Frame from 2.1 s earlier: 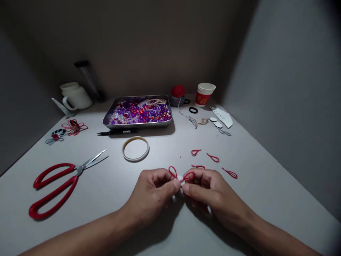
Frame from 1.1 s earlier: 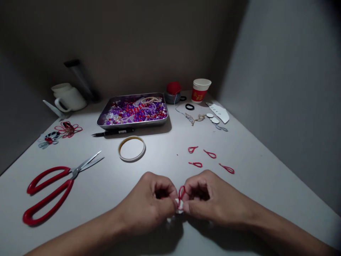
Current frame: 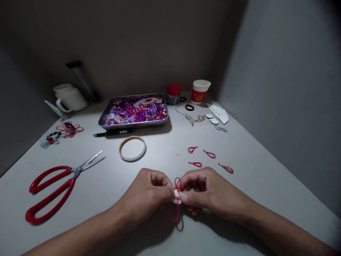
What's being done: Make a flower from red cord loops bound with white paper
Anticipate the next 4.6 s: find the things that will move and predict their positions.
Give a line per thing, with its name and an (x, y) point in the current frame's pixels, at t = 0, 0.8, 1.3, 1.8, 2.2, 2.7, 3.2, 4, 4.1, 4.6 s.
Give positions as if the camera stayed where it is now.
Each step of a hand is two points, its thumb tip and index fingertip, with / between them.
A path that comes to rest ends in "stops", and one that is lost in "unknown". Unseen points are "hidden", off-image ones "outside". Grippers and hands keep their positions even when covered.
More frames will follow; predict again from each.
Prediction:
white paper disc with red cord petals: (177, 196) (169, 182) (172, 189) (171, 187) (172, 184) (173, 185) (174, 184) (176, 187) stops
red cord loop: (192, 149) (190, 147) (187, 171) (189, 173) (179, 183) (182, 185) (183, 180) (186, 180) (186, 181) (182, 182)
left hand: (175, 194)/(174, 200) (166, 179)/(164, 186) (171, 186)/(170, 187) (169, 184)/(169, 186) (169, 181)/(169, 182) (169, 184)/(171, 184) (173, 180)/(170, 185) (178, 188)/(175, 196) (179, 190)/(177, 197) (173, 190)/(173, 195)
right hand: (178, 199)/(177, 196) (191, 148)/(195, 153) (189, 170)/(186, 170) (187, 172)/(192, 181) (176, 185)/(182, 190) (176, 184)/(183, 193) (173, 180)/(174, 176) (175, 190)/(177, 185) (176, 191)/(179, 187) (182, 183)/(174, 181)

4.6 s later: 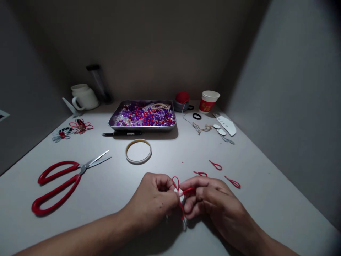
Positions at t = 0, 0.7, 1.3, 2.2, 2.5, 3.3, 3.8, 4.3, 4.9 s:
white paper disc with red cord petals: (180, 195) (180, 196) (179, 197) (190, 200) (187, 194) (185, 196) (182, 193) (180, 190) (181, 211)
red cord loop: (189, 191) (185, 195) (184, 198) hidden hidden hidden hidden hidden hidden
red cord loop: (216, 166) (216, 166) (216, 166) (216, 166) (216, 166) (216, 166) (216, 166) (213, 161) (200, 176)
left hand: (178, 198)/(178, 203) (177, 198)/(177, 203) (177, 200)/(178, 204) (194, 199)/(185, 205) (187, 197)/(183, 200) (181, 202)/(181, 204) (181, 194)/(179, 201) (178, 190)/(173, 199) (175, 210)/(175, 213)
right hand: (189, 192)/(179, 189) (184, 195)/(188, 202) (187, 201)/(191, 205) (190, 199)/(192, 201) (188, 194)/(190, 197) (184, 195)/(188, 200) (181, 193)/(188, 201) (215, 161)/(216, 162) (200, 184)/(197, 187)

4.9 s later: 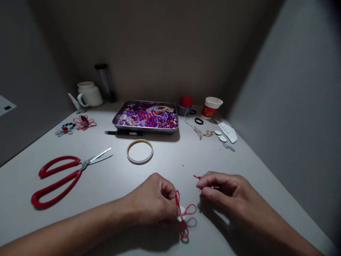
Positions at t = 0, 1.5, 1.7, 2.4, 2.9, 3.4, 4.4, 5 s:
white paper disc with red cord petals: (181, 213) (180, 226) (182, 219) (180, 193) (182, 201) (182, 206) (183, 207) (191, 196)
red cord loop: (201, 180) (188, 215) (191, 210) (192, 194) (191, 215) (190, 220) (194, 215) hidden
left hand: (175, 213)/(175, 215) (178, 225)/(174, 226) (184, 220)/(176, 222) (184, 198)/(179, 202) (185, 206)/(181, 206) (184, 213)/(180, 212) (185, 209)/(177, 208) (193, 196)/(181, 204)
right hand: (201, 188)/(198, 191) (181, 225)/(186, 223) (183, 220)/(189, 217) (182, 194)/(185, 200) (185, 203)/(184, 211) (184, 204)/(186, 214) (190, 191)/(188, 211) (190, 187)/(193, 199)

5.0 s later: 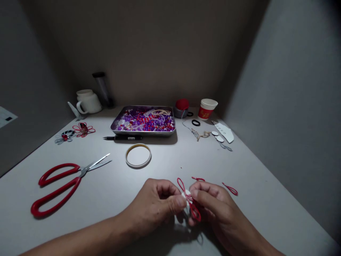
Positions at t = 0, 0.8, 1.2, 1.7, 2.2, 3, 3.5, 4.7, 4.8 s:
white paper disc with red cord petals: (188, 198) (179, 193) (174, 188) (176, 192) (179, 196) (181, 200) (182, 201) (177, 205) (176, 202)
red cord loop: (231, 189) (231, 189) (231, 189) (211, 182) (185, 197) hidden hidden hidden hidden
left hand: (189, 197)/(179, 207) (180, 193)/(176, 201) (171, 186)/(167, 195) (176, 191)/(172, 199) (179, 194)/(176, 203) (181, 199)/(178, 208) (183, 202)/(176, 206) (180, 208)/(177, 208) (179, 205)/(177, 207)
right hand: (187, 189)/(191, 201) (178, 194)/(179, 206) (231, 176)/(233, 179) (209, 182)/(213, 188) (184, 197)/(189, 202) (184, 202)/(191, 206) (186, 202)/(194, 205) (180, 205)/(180, 214) (182, 205)/(183, 212)

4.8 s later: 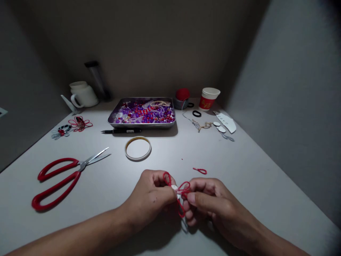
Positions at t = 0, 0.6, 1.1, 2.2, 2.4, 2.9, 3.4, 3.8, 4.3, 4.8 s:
white paper disc with red cord petals: (177, 193) (178, 192) (180, 197) (182, 200) (186, 196) (179, 184) (176, 180) (180, 186) (181, 188) (182, 190)
red cord loop: (200, 171) (200, 171) (200, 171) (200, 171) (200, 171) (200, 171) (196, 169) (194, 184) (187, 189) (188, 190)
left hand: (180, 195)/(178, 198) (177, 194)/(178, 196) (181, 204)/(179, 202) (184, 202)/(178, 205) (186, 195)/(182, 202) (177, 182)/(176, 191) (173, 180)/(172, 188) (178, 189)/(177, 195) (179, 191)/(178, 196) (181, 193)/(180, 201)
right hand: (183, 195)/(185, 202) (184, 202)/(189, 210) (187, 200)/(184, 200) (187, 202)/(184, 203) (185, 193)/(189, 197) (188, 180)/(184, 190) (201, 169)/(200, 172) (194, 180)/(200, 178) (187, 185)/(199, 178) (185, 186)/(199, 181)

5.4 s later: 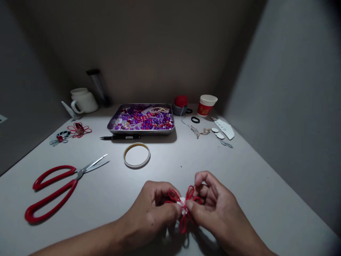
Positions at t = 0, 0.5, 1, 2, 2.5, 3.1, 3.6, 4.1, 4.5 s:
white paper disc with red cord petals: (183, 206) (181, 208) (180, 208) (184, 196) (180, 198) (179, 199) (164, 181) (178, 191) (183, 192)
left hand: (184, 209)/(183, 212) (185, 212)/(182, 215) (179, 208)/(177, 210) (187, 203)/(186, 208) (180, 204)/(180, 210) (182, 202)/(179, 210) (163, 181)/(162, 192) (182, 190)/(175, 199) (187, 194)/(178, 200)
right hand: (183, 204)/(196, 190) (180, 208)/(194, 196) (184, 204)/(186, 189) (187, 193)/(195, 187) (190, 198)/(187, 189) (182, 196)/(191, 193) (242, 146)/(240, 153) (186, 190)/(186, 178) (187, 191)/(190, 181)

